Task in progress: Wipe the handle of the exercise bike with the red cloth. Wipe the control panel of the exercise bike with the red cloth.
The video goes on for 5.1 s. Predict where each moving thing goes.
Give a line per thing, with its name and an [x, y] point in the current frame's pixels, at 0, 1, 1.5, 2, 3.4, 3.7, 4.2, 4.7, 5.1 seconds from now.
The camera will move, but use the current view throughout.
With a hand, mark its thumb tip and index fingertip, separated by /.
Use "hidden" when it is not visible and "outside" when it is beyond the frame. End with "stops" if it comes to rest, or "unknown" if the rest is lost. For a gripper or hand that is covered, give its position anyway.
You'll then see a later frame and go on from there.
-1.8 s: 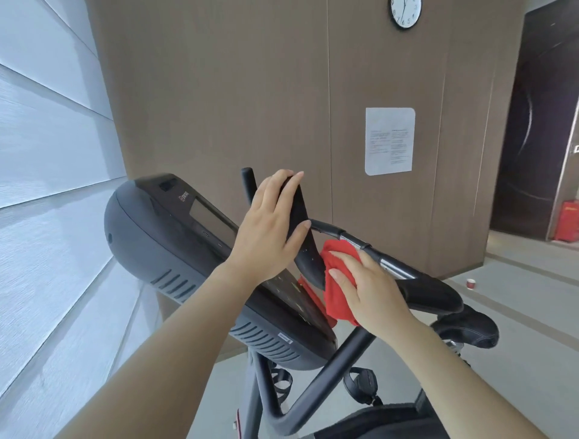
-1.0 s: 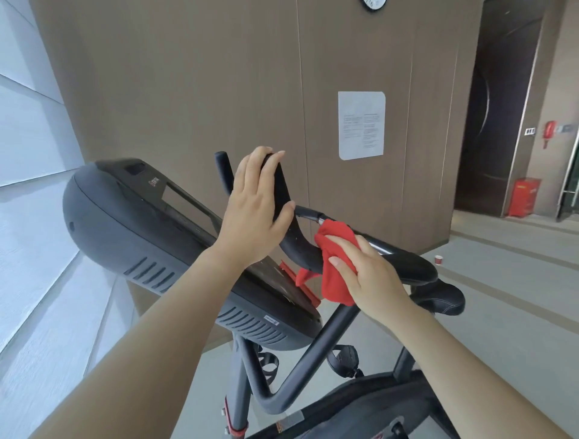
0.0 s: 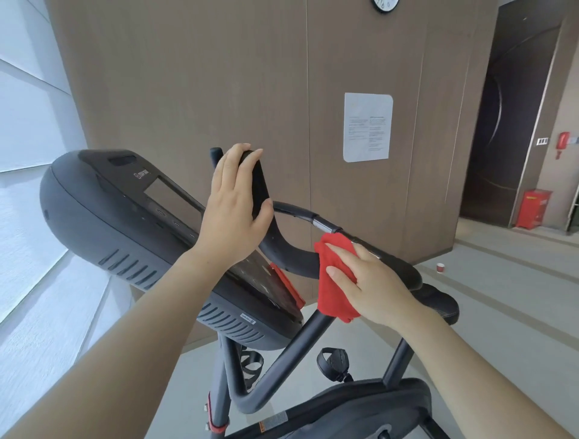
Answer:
red cloth: [336, 274] [352, 280] [352, 284] [348, 283] [329, 282] [335, 279] [323, 276] [327, 283] [290, 226]
left hand: [267, 199]/[258, 154] [369, 273]/[344, 250] [364, 265]/[345, 254] [358, 255]/[334, 253] [348, 253]/[337, 257] [338, 236]/[321, 246] [332, 261]/[313, 226] [330, 258]/[318, 241] [279, 167]/[273, 147]
right hand: [332, 266]/[326, 240] [392, 255]/[366, 259] [395, 255]/[367, 258] [381, 239]/[362, 259] [389, 255]/[365, 257] [379, 258]/[365, 258] [389, 257]/[365, 258] [378, 260]/[365, 258] [378, 258]/[363, 258]

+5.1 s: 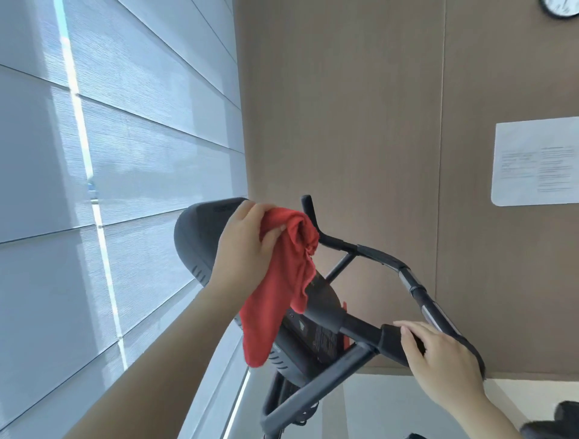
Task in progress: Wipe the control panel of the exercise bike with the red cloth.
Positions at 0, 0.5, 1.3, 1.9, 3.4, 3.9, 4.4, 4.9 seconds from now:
red cloth: [280, 272] [294, 280] [284, 261] [290, 266] [339, 330] [242, 257] [270, 277] [260, 270]
left hand: [276, 225]/[276, 210] [309, 270]/[310, 248] [291, 238]/[293, 220] [297, 239]/[295, 228] [342, 304]/[348, 295] [233, 210]/[243, 202] [270, 245]/[270, 218] [247, 212]/[273, 205]
right hand: [405, 327]/[392, 324] [405, 325]/[390, 322] [403, 327]/[389, 322] [405, 330]/[393, 326] [407, 322]/[394, 320] [343, 276]/[334, 266] [332, 288]/[329, 276] [353, 311]/[351, 306]

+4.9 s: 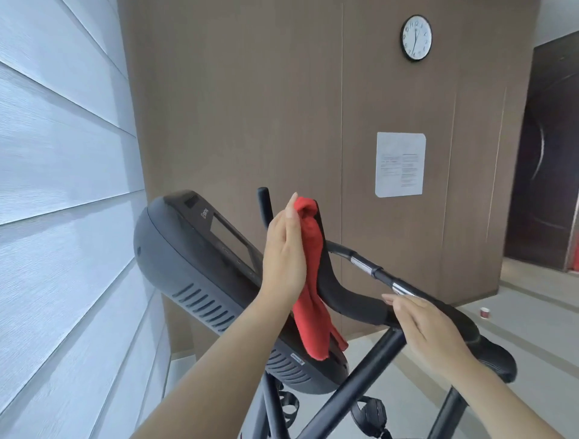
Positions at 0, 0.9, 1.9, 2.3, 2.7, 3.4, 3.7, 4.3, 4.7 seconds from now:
red cloth: [309, 276] [314, 323] [358, 343] [356, 299] [375, 316] [324, 333] [304, 302] [309, 308] [313, 319]
left hand: [294, 205]/[306, 196] [308, 264]/[298, 239] [342, 284]/[324, 274] [366, 303]/[335, 282] [385, 318]/[372, 289] [304, 283]/[296, 255] [286, 244]/[281, 219] [309, 268]/[299, 235] [311, 291]/[300, 253]
right hand: [396, 301]/[379, 297] [396, 302]/[386, 313] [408, 290]/[389, 302] [415, 291]/[394, 305] [419, 287]/[397, 304] [425, 285]/[392, 291] [393, 263]/[367, 262] [322, 183]/[297, 203] [321, 179]/[300, 200]

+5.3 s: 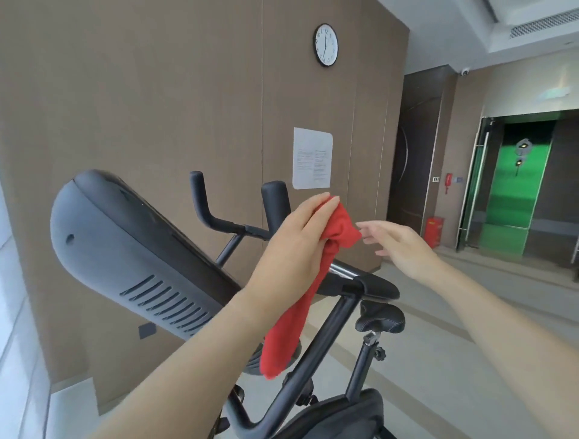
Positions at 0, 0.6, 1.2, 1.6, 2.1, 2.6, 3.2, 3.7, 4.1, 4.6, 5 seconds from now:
red cloth: [312, 276] [320, 278] [323, 281] [325, 277] [311, 282] [305, 284] [296, 291] [296, 292] [312, 298] [339, 304] [360, 285]
left hand: [321, 229]/[330, 194] [337, 242]/[353, 205] [300, 187]/[298, 186] [295, 199]/[300, 184] [290, 201]/[299, 181] [291, 201]/[299, 185] [287, 201]/[298, 181] [285, 199]/[298, 183] [285, 200]/[298, 183] [283, 202]/[296, 185] [293, 218]/[297, 186]
right hand: [369, 226]/[353, 226] [347, 244]/[344, 233] [327, 271]/[318, 237] [320, 271]/[325, 244] [300, 282]/[310, 242] [302, 268]/[308, 234] [290, 265]/[305, 234] [289, 283]/[307, 252] [303, 278]/[315, 249] [328, 296]/[332, 263] [352, 263]/[354, 240]

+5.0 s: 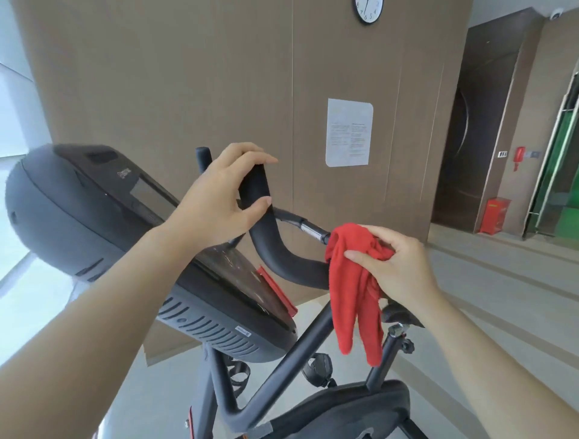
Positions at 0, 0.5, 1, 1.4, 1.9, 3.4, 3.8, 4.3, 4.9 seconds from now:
red cloth: [353, 281] [366, 290] [409, 285] [408, 283] [397, 270] [386, 269] [361, 254] [343, 243] [358, 246]
left hand: [268, 199]/[274, 161] [327, 244]/[334, 206] [367, 263]/[360, 264] [375, 254]/[371, 253] [370, 241]/[363, 247] [378, 248]/[370, 245] [360, 247]/[349, 244] [343, 240]/[333, 235] [361, 247]/[354, 248]
right hand: [346, 253]/[349, 226] [355, 279]/[346, 258] [405, 270]/[389, 259] [393, 265]/[386, 252] [384, 258]/[372, 246] [374, 236]/[359, 226] [342, 236]/[327, 231] [330, 235]/[315, 234] [329, 233]/[316, 233]

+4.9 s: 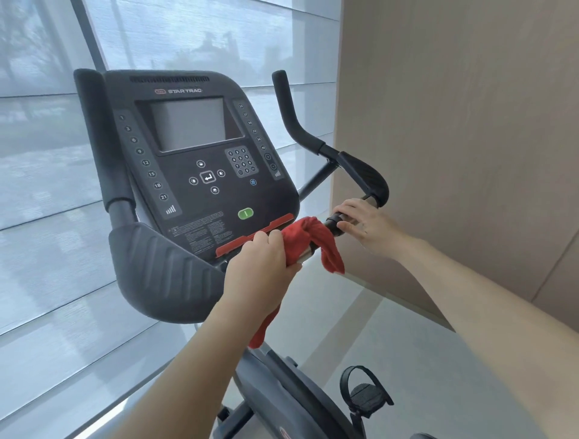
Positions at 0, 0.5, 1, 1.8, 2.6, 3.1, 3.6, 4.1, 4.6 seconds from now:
red cloth: [297, 249] [309, 253] [324, 244] [335, 235] [292, 264] [333, 247] [342, 234] [350, 232] [370, 217]
left hand: [301, 254]/[278, 241] [309, 237]/[301, 230] [328, 237]/[314, 213] [349, 216]/[311, 218] [291, 226]/[275, 218] [346, 222]/[317, 209] [357, 215]/[331, 200] [359, 210]/[336, 196] [375, 193]/[352, 186]
right hand: [339, 220]/[335, 212] [346, 226]/[335, 208] [346, 224]/[334, 208] [349, 223]/[335, 214] [350, 222]/[336, 209] [349, 222]/[333, 209] [365, 217]/[349, 196] [367, 216]/[358, 202] [378, 186]/[350, 181]

